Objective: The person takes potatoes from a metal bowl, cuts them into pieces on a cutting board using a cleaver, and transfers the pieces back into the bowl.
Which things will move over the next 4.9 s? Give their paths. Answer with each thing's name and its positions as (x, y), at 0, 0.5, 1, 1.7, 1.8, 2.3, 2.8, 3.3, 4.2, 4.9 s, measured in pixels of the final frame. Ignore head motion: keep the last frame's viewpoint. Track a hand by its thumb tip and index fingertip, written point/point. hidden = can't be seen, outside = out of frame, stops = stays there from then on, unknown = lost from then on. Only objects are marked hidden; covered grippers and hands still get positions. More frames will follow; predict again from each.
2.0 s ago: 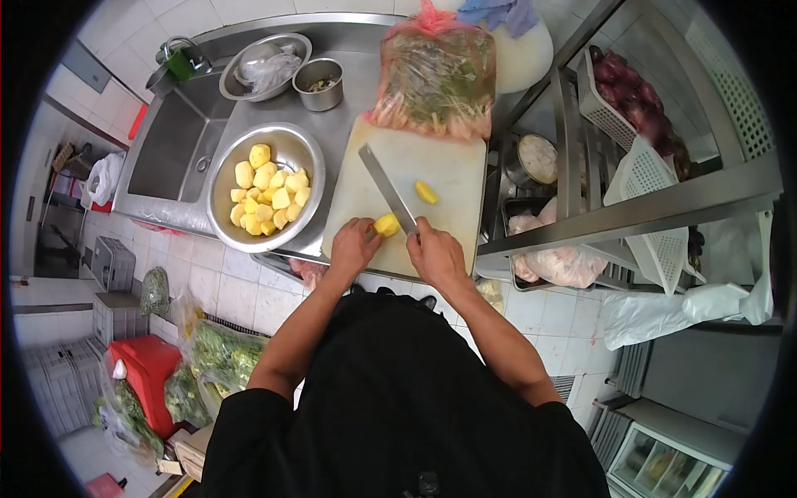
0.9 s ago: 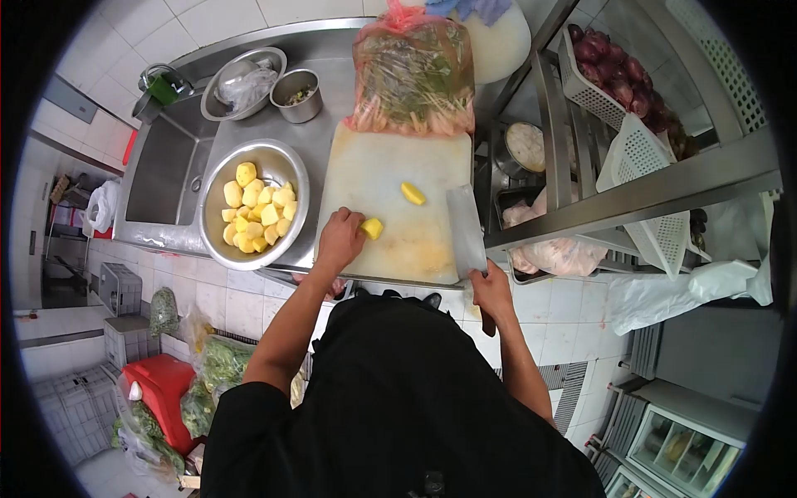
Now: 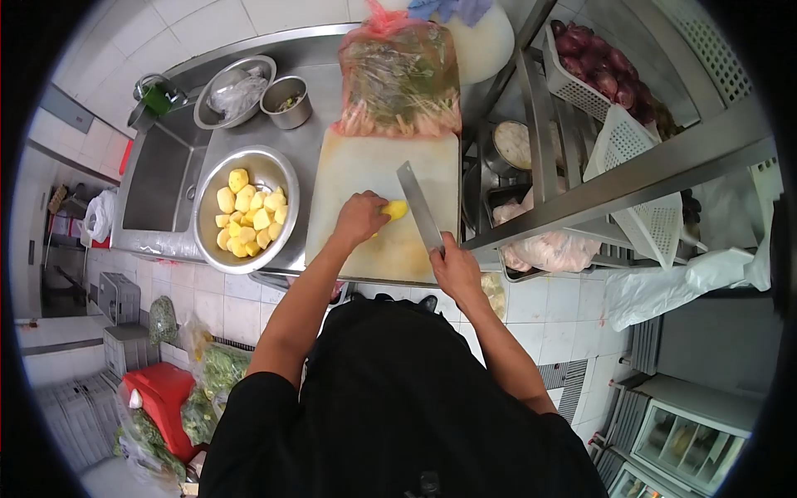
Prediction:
cleaver: (421, 208) (393, 207) (410, 222) (426, 246) (430, 242) (427, 241) (366, 217) (333, 195) (421, 222) (420, 226)
yellow potato chunk: (364, 229) (365, 228) (367, 223) (370, 217) (368, 215) (397, 216) (338, 188) hidden hidden hidden
yellow potato wedge: (395, 209) (388, 214) (398, 227) (388, 209) (388, 209) (409, 199) (344, 166) hidden hidden hidden
pale peeled potato: (244, 198) (244, 198) (244, 198) (244, 198) (244, 198) (244, 198) (244, 198) (249, 194) (257, 188) (357, 198)
left hand: (387, 219)/(386, 204) (358, 228)/(350, 214) (395, 228)/(383, 209) (378, 220)/(369, 205) (376, 220)/(364, 195) (397, 243)/(397, 199) (349, 223)/(334, 174) (240, 201)/(234, 197) (264, 192)/(252, 184) (352, 207)/(345, 198)
right hand: (435, 251)/(441, 240) (414, 244)/(420, 234) (431, 257)/(437, 251) (450, 282)/(455, 273) (449, 280)/(452, 272) (432, 271)/(431, 268) (378, 245)/(377, 240) (349, 232)/(353, 222) (431, 258)/(433, 257) (433, 261)/(438, 256)

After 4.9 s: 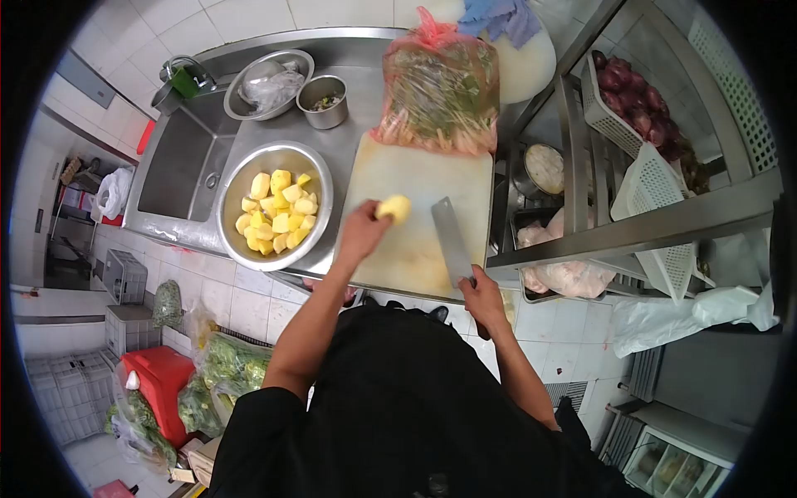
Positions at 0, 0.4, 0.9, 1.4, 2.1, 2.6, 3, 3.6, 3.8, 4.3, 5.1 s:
cleaver: (452, 243) (436, 225) (414, 193) (413, 220) (428, 226) (410, 212) (401, 230) (404, 231) (409, 237) (480, 232) (427, 216)
pale peeled potato: (394, 209) (411, 227) (411, 227) (405, 228) (406, 244) (405, 241) (405, 241) (403, 246) (389, 230) stops
pale potato half: hidden hidden hidden (443, 191) (443, 191) (443, 191) (443, 191) (443, 191) (443, 191) (445, 196) (432, 226)
left hand: (388, 218)/(381, 207) (402, 239)/(396, 224) (401, 238)/(397, 224) (406, 237)/(401, 220) (407, 253)/(399, 232) (399, 249)/(396, 241) (403, 252)/(397, 239) (404, 256)/(398, 241) (389, 239)/(383, 225) (444, 208)/(445, 191) (392, 233)/(385, 219)
right hand: (462, 279)/(466, 274) (452, 268)/(459, 264) (434, 243)/(441, 237) (434, 255)/(438, 250) (446, 268)/(452, 265) (434, 261)/(439, 254) (428, 266)/(431, 262) (429, 268)/(432, 260) (433, 272)/(436, 265) (483, 273)/(489, 272) (448, 252)/(451, 246)

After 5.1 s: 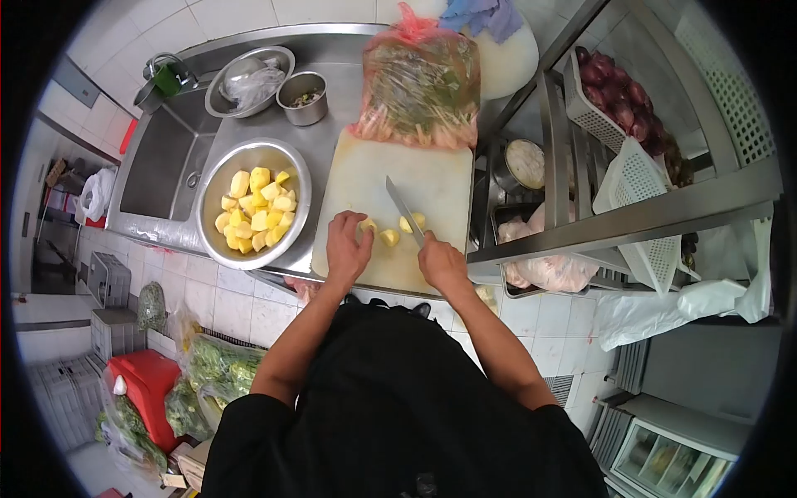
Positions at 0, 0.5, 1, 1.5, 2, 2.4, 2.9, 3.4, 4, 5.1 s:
cleaver: (406, 212) (451, 240) (385, 223) (373, 215) (449, 247) (414, 220) (389, 213) (384, 214) (410, 218) (410, 233)
pale potato half: (411, 222) (411, 224) (362, 197) hidden hidden hidden hidden hidden hidden hidden
yellow peeled potato: (259, 178) (259, 178) (259, 178) (247, 170) (245, 165) (389, 226) (382, 227) (382, 228) (386, 235) (368, 223)
left hand: (370, 229)/(363, 216) (406, 234)/(397, 206) (368, 198)/(358, 186) (253, 173)/(241, 163) (263, 166)/(232, 154) (395, 234)/(388, 213) (378, 238)/(373, 224) (378, 239)/(374, 224) (386, 246)/(377, 226) (366, 228)/(361, 214)
right hand: (427, 248)/(431, 241) (456, 270)/(455, 270) (391, 252)/(392, 252) (385, 249)/(386, 250) (447, 281)/(449, 283) (429, 262)/(437, 257) (410, 255)/(416, 249) (404, 252)/(408, 245) (427, 260)/(433, 254) (430, 268)/(432, 262)

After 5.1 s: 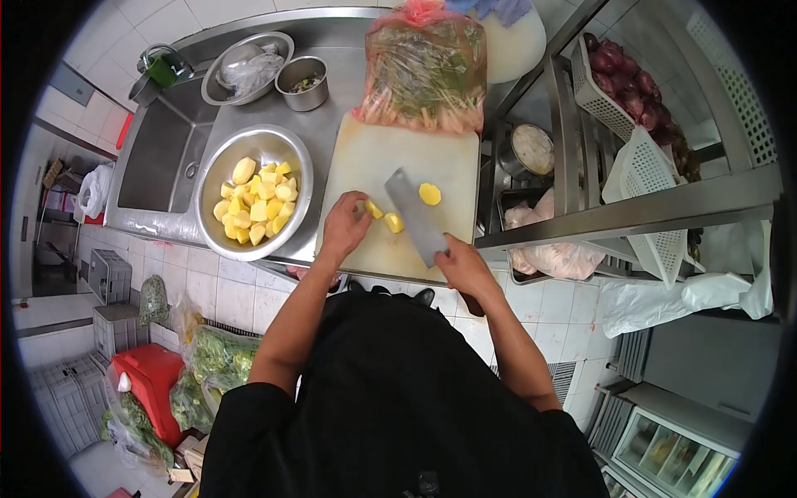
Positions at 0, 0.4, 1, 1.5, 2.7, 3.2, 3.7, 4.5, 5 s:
cleaver: (417, 219) (448, 220) (477, 219) (434, 231) (424, 236) (448, 235) stops
yellow potato half: (430, 193) (430, 193) (434, 197) (394, 221) (384, 212) (403, 214) (398, 216) hidden hidden
pale oval peeled potato: (243, 171) (243, 171) (243, 171) (243, 171) (243, 171) (243, 171) (243, 171) (235, 169) (280, 145)
left hand: (371, 214)/(366, 200) (397, 211)/(387, 199) (429, 205)/(437, 176) (379, 206)/(372, 203) (386, 223)/(375, 206) (395, 220)/(398, 208) (396, 224)/(399, 207) (250, 171)/(240, 162) (291, 148)/(283, 138)
right hand: (438, 256)/(440, 249) (459, 260)/(458, 257) (478, 258)/(476, 255) (452, 272)/(458, 267) (449, 267)/(450, 261) (458, 268)/(457, 267) stops

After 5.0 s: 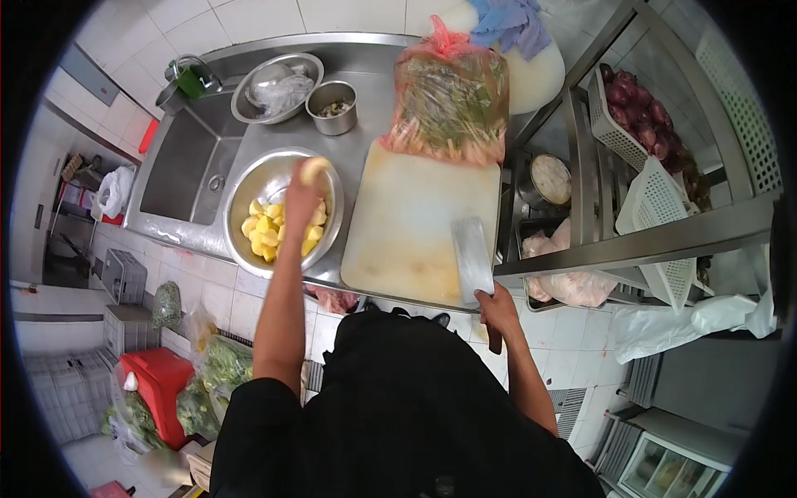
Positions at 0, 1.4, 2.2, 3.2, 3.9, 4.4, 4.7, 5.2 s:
cleaver: (473, 260) (413, 235) (423, 212) (468, 243) (487, 254) (441, 242) (420, 217) (454, 238)
pale oval peeled potato: (314, 169) (409, 249) (418, 241) (427, 242) hidden hidden hidden hidden
pale potato half: hidden (445, 234) (445, 234) (445, 234) (442, 230) (420, 242) stops
left hand: (323, 173)/(315, 162) (408, 259)/(401, 242) (385, 245)/(380, 234) (430, 251)/(422, 230) (437, 230)/(435, 208) (412, 249)/(406, 230) (381, 245)/(376, 235) (427, 247)/(421, 225)
right hand: (477, 292)/(479, 291) (432, 272)/(436, 264) (444, 263)/(449, 253) (475, 282)/(476, 277) (489, 291)/(487, 284) (458, 279)/(462, 275) (440, 260)/(445, 255) (465, 275)/(466, 265)

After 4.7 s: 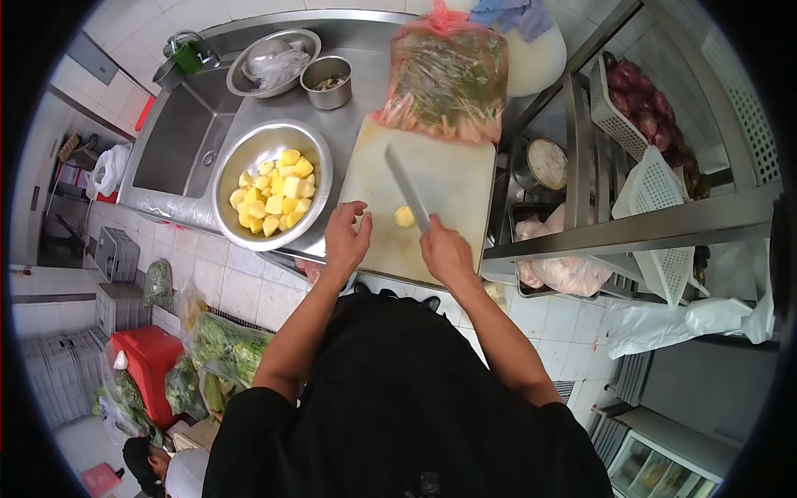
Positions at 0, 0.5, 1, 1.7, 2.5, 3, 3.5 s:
cleaver: (407, 188) (443, 213) (455, 230) (459, 231) (452, 228) (426, 200) (403, 201)
pale potato half: (405, 217) (409, 213) (325, 165) hidden hidden hidden hidden
left hand: (367, 217)/(363, 207) (415, 222)/(410, 199) (341, 168)/(327, 156) (257, 169)/(247, 161) (277, 185)/(270, 175) (221, 227)/(213, 224) (274, 341)/(277, 346)
right hand: (428, 235)/(433, 231) (453, 252)/(455, 243) (462, 265)/(461, 262) (462, 264)/(464, 264) (460, 264)/(463, 259) (441, 245)/(453, 224) (345, 230)/(343, 228)

